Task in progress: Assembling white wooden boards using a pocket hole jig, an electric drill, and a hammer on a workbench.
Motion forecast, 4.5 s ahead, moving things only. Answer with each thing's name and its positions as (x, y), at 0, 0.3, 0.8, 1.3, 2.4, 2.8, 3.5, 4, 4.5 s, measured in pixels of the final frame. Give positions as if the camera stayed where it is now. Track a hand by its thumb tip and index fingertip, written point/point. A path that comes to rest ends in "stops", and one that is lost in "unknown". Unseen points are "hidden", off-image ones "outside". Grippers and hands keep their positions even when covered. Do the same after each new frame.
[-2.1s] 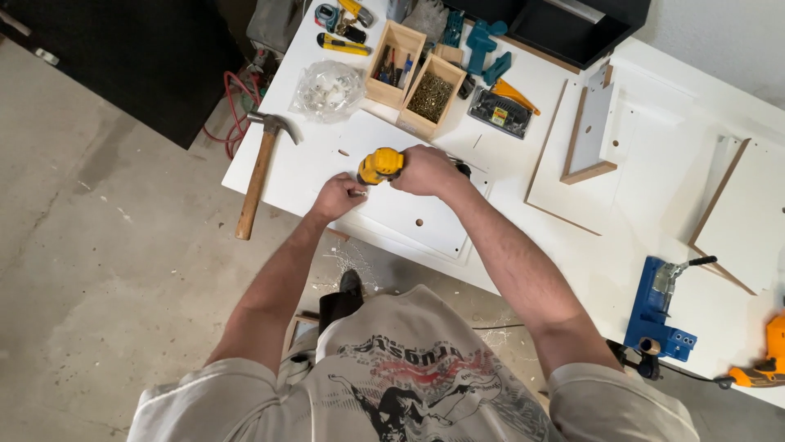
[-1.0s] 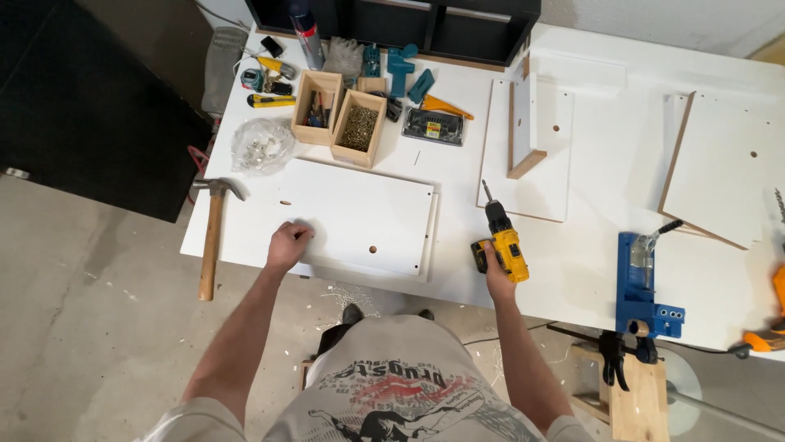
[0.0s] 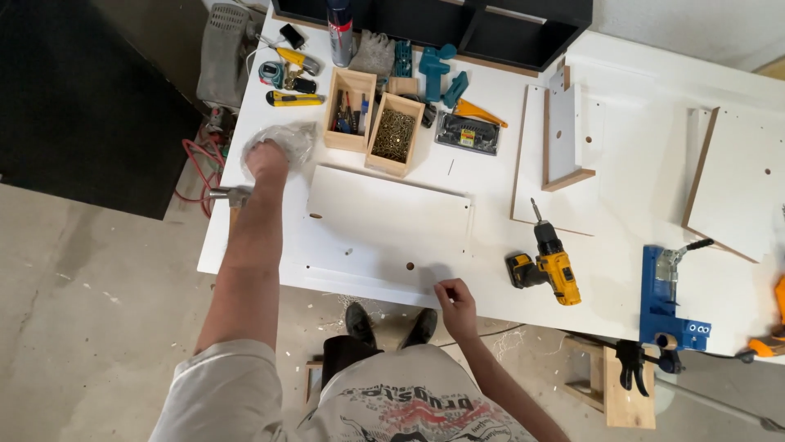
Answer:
claw hammer with wooden handle: (234, 215) (234, 215) (234, 215) (234, 215) (390, 252) (482, 302) (468, 311) (440, 296) (438, 295)
small round white plastic insert: hidden hidden (335, 203) (393, 238) (395, 237) (396, 236) (410, 269) hidden hidden
left hand: (277, 147)/(270, 150) (273, 149)/(265, 149) (333, 210)/(337, 193) (311, 237)/(301, 222) (400, 287)/(391, 274) (398, 243)/(396, 229) (411, 276)/(411, 266) (412, 274)/(410, 265) (409, 275)/(407, 258)
right hand: (438, 284)/(439, 287) (420, 276)/(421, 281) (391, 256)/(390, 252) (389, 240)/(389, 234) (379, 251)/(373, 249) (471, 288)/(474, 287) (452, 302)/(458, 306) (432, 298)/(439, 297) (429, 298)/(435, 292)

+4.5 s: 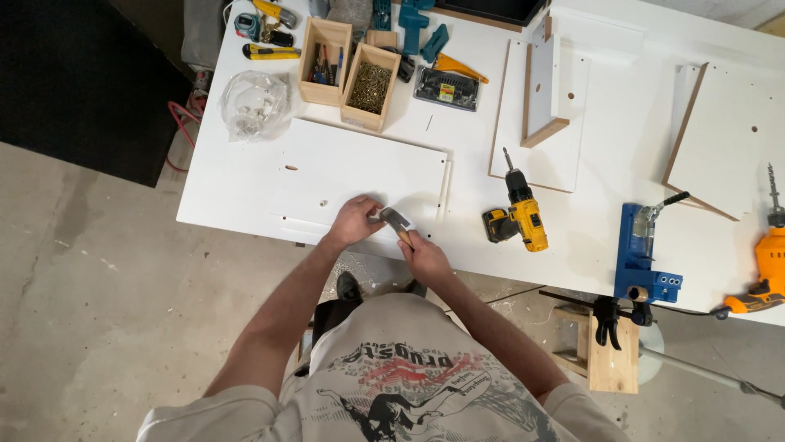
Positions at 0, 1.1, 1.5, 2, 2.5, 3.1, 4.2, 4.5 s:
claw hammer with wooden handle: (412, 246) (411, 241) (411, 242) (453, 250) (365, 223) (211, 201) (219, 196) (219, 196)
white board with drilled holes: (363, 182) (363, 182) (363, 182) (363, 182) (363, 182) (359, 180) (346, 187) (396, 161)
small round white plastic insert: hidden hidden hidden hidden hidden (384, 212) (371, 229) (415, 227)
left hand: (383, 225)/(382, 208) (382, 235)/(382, 205) (382, 232)/(382, 201) (388, 215)/(384, 211) (371, 206)/(372, 201) (210, 181)/(197, 176) (267, 174)/(255, 195) (284, 113)/(276, 123)
right hand: (400, 244)/(407, 240) (398, 241)/(405, 237) (398, 240)/(407, 235) (443, 233)/(449, 222) (357, 230)/(356, 197) (416, 212)/(428, 203) (418, 211)/(434, 214) (480, 203)/(489, 202)

